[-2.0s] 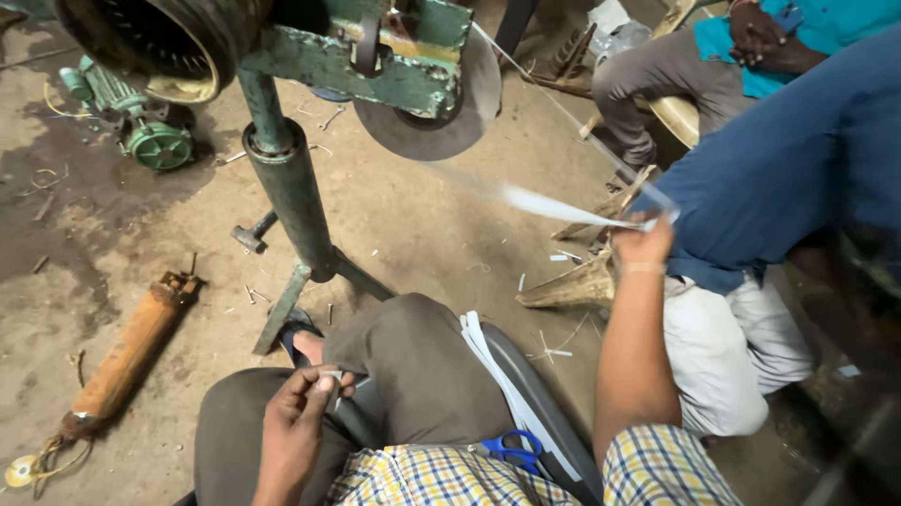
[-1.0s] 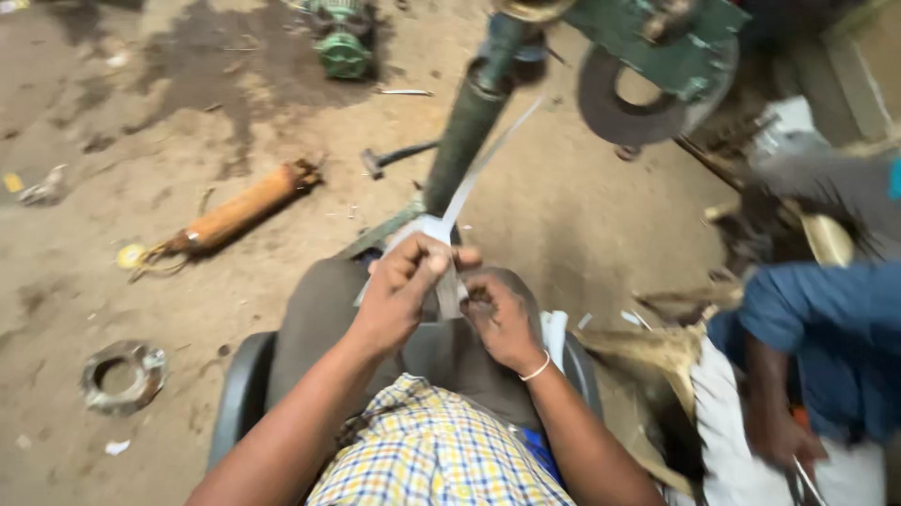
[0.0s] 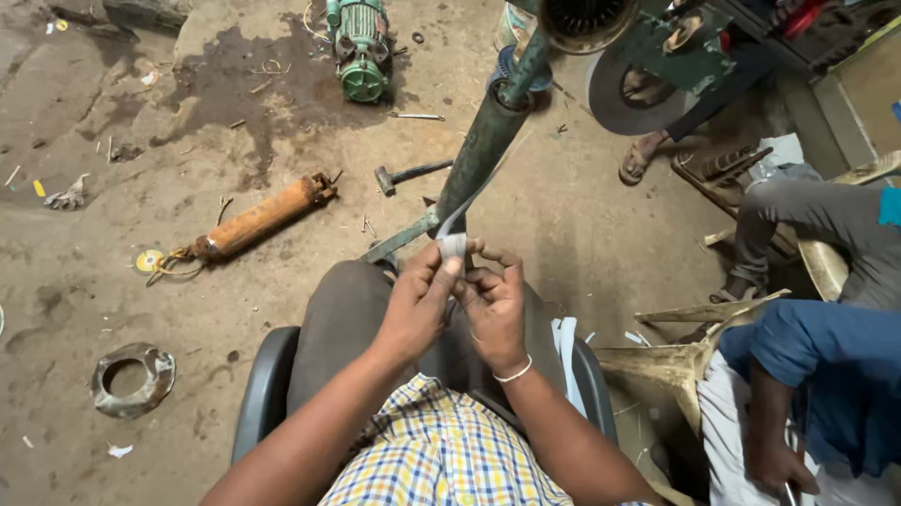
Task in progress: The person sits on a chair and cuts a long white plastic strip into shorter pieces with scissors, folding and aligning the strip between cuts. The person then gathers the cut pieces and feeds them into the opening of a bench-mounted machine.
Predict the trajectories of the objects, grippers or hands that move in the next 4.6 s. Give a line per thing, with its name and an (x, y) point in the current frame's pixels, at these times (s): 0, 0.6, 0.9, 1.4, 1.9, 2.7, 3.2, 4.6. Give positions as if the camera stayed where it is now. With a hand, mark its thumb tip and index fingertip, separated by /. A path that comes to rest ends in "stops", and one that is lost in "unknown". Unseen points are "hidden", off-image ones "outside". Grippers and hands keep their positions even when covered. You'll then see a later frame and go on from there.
long white plastic strip: (465, 205) (475, 218) (460, 227) (467, 260) (469, 272) (474, 273) (472, 270) (473, 246)
short greyish template strip: (452, 253) (460, 274) (462, 279) (396, 273) (370, 261) (367, 258) (365, 260) (447, 329)
left hand: (453, 262)/(474, 248) (465, 282)/(478, 291) (466, 285)/(479, 294) (333, 224)/(357, 229) (277, 209)/(303, 208) (263, 202)/(293, 205) (257, 211)/(281, 208) (459, 304)/(457, 274)
right hand: (458, 284)/(481, 251) (479, 279)/(478, 263) (480, 280)/(477, 268) (464, 325)/(457, 301) (476, 322)/(468, 305) (487, 333)/(483, 315) (490, 322)/(486, 310) (550, 497)/(547, 470)

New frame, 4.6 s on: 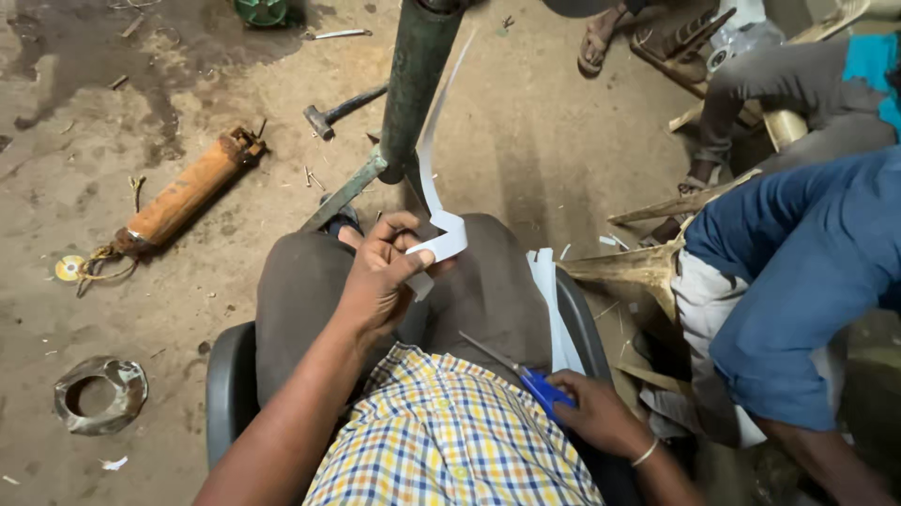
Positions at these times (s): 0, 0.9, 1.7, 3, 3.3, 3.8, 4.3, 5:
blue-handled scissors: (527, 377) (492, 315) (498, 338) (530, 393) stops
long white plastic strip: (429, 190) (445, 193) (448, 186) stops
short greyish template strip: (420, 284) (448, 283) (438, 277) (457, 276) (425, 295) (431, 282) (431, 289) (468, 282)
short white plastic piece: hidden hidden hidden (471, 277) (519, 302) (562, 297) (547, 334) hidden
left hand: (426, 256)/(418, 224) (459, 248)/(440, 214) (443, 247)/(423, 203) (455, 273)/(440, 222) (428, 261)/(415, 215) (433, 266)/(415, 215) (438, 273)/(424, 220) (475, 277)/(463, 241)
right hand: (548, 410)/(542, 386) (504, 350)/(483, 341) (510, 375)/(499, 367) (472, 285)/(480, 279) (570, 286)/(594, 265) (585, 362)/(596, 348) (566, 402)/(567, 382) (455, 299)/(488, 260)

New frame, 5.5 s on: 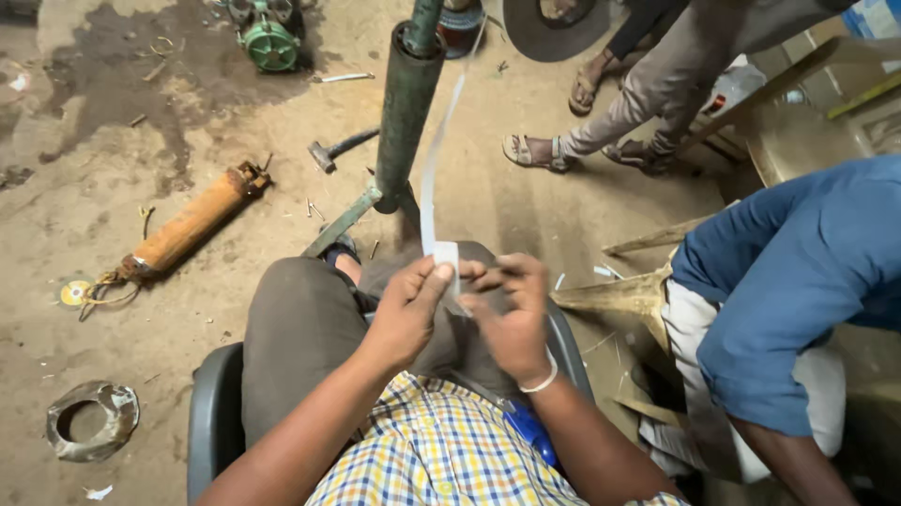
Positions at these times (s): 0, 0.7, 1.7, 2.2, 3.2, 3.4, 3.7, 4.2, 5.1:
blue-handled scissors: (515, 416) (515, 416) (515, 416) (515, 416) (515, 416) (515, 416) (515, 416) (515, 416) (476, 337)
long white plastic strip: (428, 183) (423, 186) (436, 220) (439, 215) (450, 213) (452, 214) (457, 204) (462, 190) (447, 188)
short greyish template strip: (449, 278) (446, 260) (344, 249) (308, 238) (298, 239) (298, 240) (397, 277) (416, 298) (432, 291)
left hand: (447, 269)/(471, 268) (449, 270)/(465, 268) (256, 217)/(275, 209) (181, 214)/(190, 200) (162, 218)/(171, 207) (154, 214)/(162, 191) (416, 284)/(404, 234) (414, 273)/(405, 237) (431, 257)/(415, 225)
right hand: (468, 293)/(502, 255) (463, 262)/(463, 246) (433, 291)/(424, 267) (443, 263)/(439, 252) (450, 261)/(444, 253) (451, 258)/(443, 251) (448, 273)/(441, 266) (527, 343)/(534, 330) (500, 375)/(477, 372)

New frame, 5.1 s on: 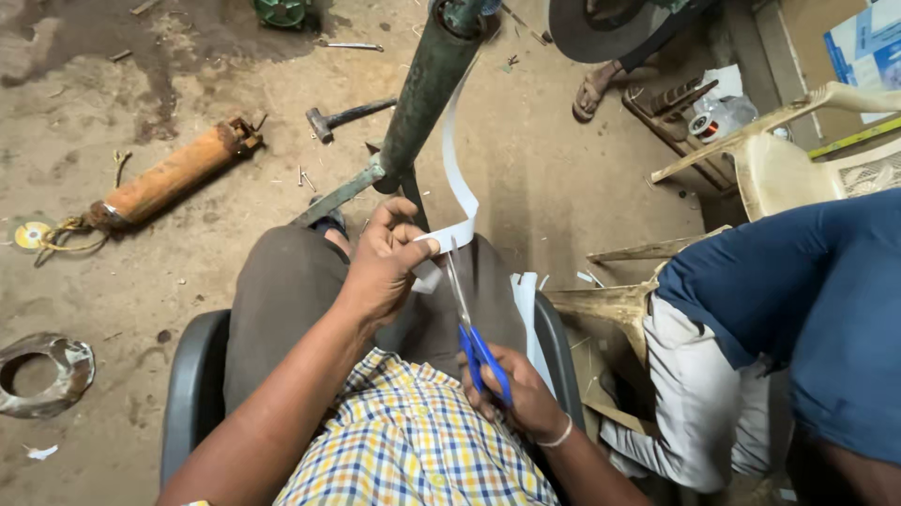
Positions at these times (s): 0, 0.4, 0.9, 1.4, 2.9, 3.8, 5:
blue-handled scissors: (469, 330) (467, 324) (463, 328) (498, 410) (511, 408) stops
long white plastic strip: (455, 176) (476, 183) (478, 189) (460, 192) (485, 202) (520, 224) (467, 194)
short greyish template strip: (427, 278) (433, 286) (433, 286) (419, 268) (469, 292) (530, 358) (469, 269)
short white plastic piece: hidden hidden hidden hidden (419, 263) (474, 345) (515, 355)
left hand: (430, 244)/(416, 209) (439, 253)/(422, 216) (438, 255)/(421, 215) (435, 271)/(415, 203) (455, 277)/(434, 218) (520, 374)/(545, 343) (458, 267)/(454, 259)
right hand: (485, 369)/(460, 364) (477, 359)/(457, 355) (471, 367)/(458, 363) (505, 403)/(512, 385) (497, 293)/(503, 286) (545, 373)/(543, 362) (524, 437)/(528, 416)

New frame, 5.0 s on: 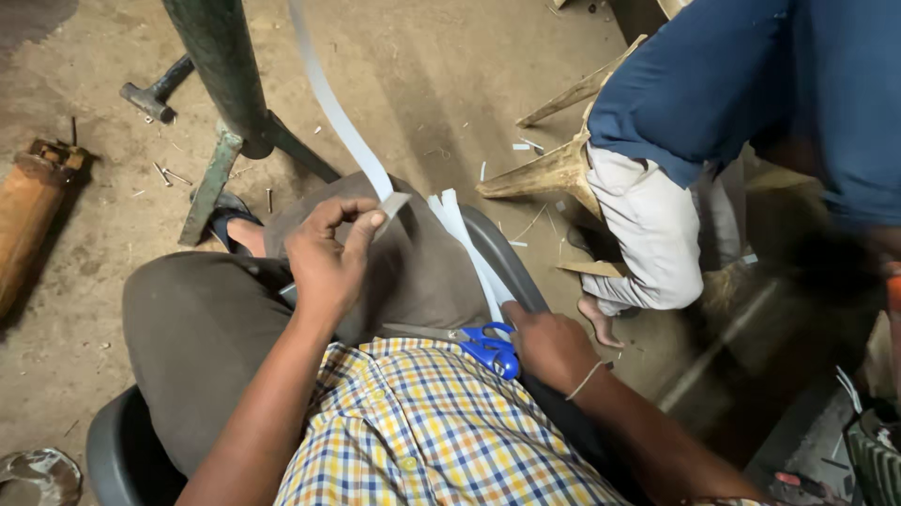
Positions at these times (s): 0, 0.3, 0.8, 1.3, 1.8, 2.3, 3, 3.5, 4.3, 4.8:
long white plastic strip: (345, 129) (360, 148) (273, 88) (292, 85) (320, 91) (295, 78) (356, 66) (353, 54) (333, 73) (322, 97)
short greyish template strip: (387, 211) (421, 256) (362, 174) (359, 169) (387, 169) (370, 170) (141, 170) (121, 166) (315, 239) (286, 241)
left hand: (375, 215)/(366, 207) (402, 255)/(397, 243) (353, 183)/(350, 179) (359, 171)/(381, 154) (394, 186)/(409, 173) (380, 182)/(395, 182) outside outside (309, 166)/(290, 135) (269, 168)/(259, 152)
right hand: (514, 334)/(511, 313) (451, 269)/(446, 228) (385, 206)/(375, 200) (381, 200)/(400, 157) (405, 164)/(401, 141) (391, 168)/(390, 153) (341, 152)/(328, 138) (344, 132)/(338, 121) (449, 194)/(458, 173) (506, 348)/(490, 325)

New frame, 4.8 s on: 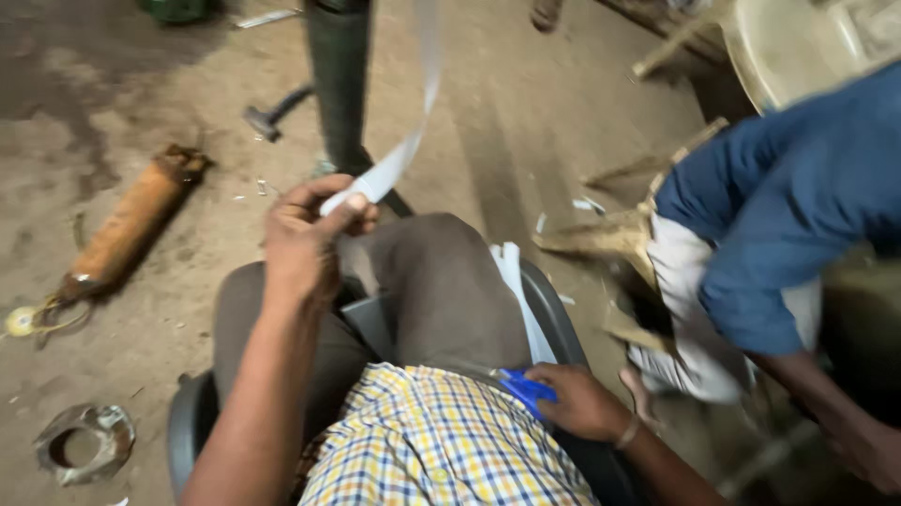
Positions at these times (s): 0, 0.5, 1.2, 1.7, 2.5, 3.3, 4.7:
blue-handled scissors: (515, 384) (439, 257) (436, 245) (456, 277) (508, 380) stops
long white plastic strip: (411, 141) (446, 97) (440, 87) (396, 47) stops
short greyish template strip: (358, 263) (369, 260) (379, 260) (365, 268) (438, 296) (374, 281) (356, 315)
short white plastic piece: hidden hidden hidden (364, 206) (482, 295) (528, 319) hidden
left hand: (357, 198)/(351, 183) (377, 193)/(372, 178) (383, 190)/(379, 176) (379, 207)/(369, 186) (440, 296)/(436, 292) (375, 281)/(371, 279) (349, 320)/(346, 319)
right hand: (538, 402)/(526, 376) (464, 288)/(441, 278) (455, 276)/(436, 270) (470, 321)/(475, 303) (538, 309)/(544, 306) (565, 393)/(575, 395) outside

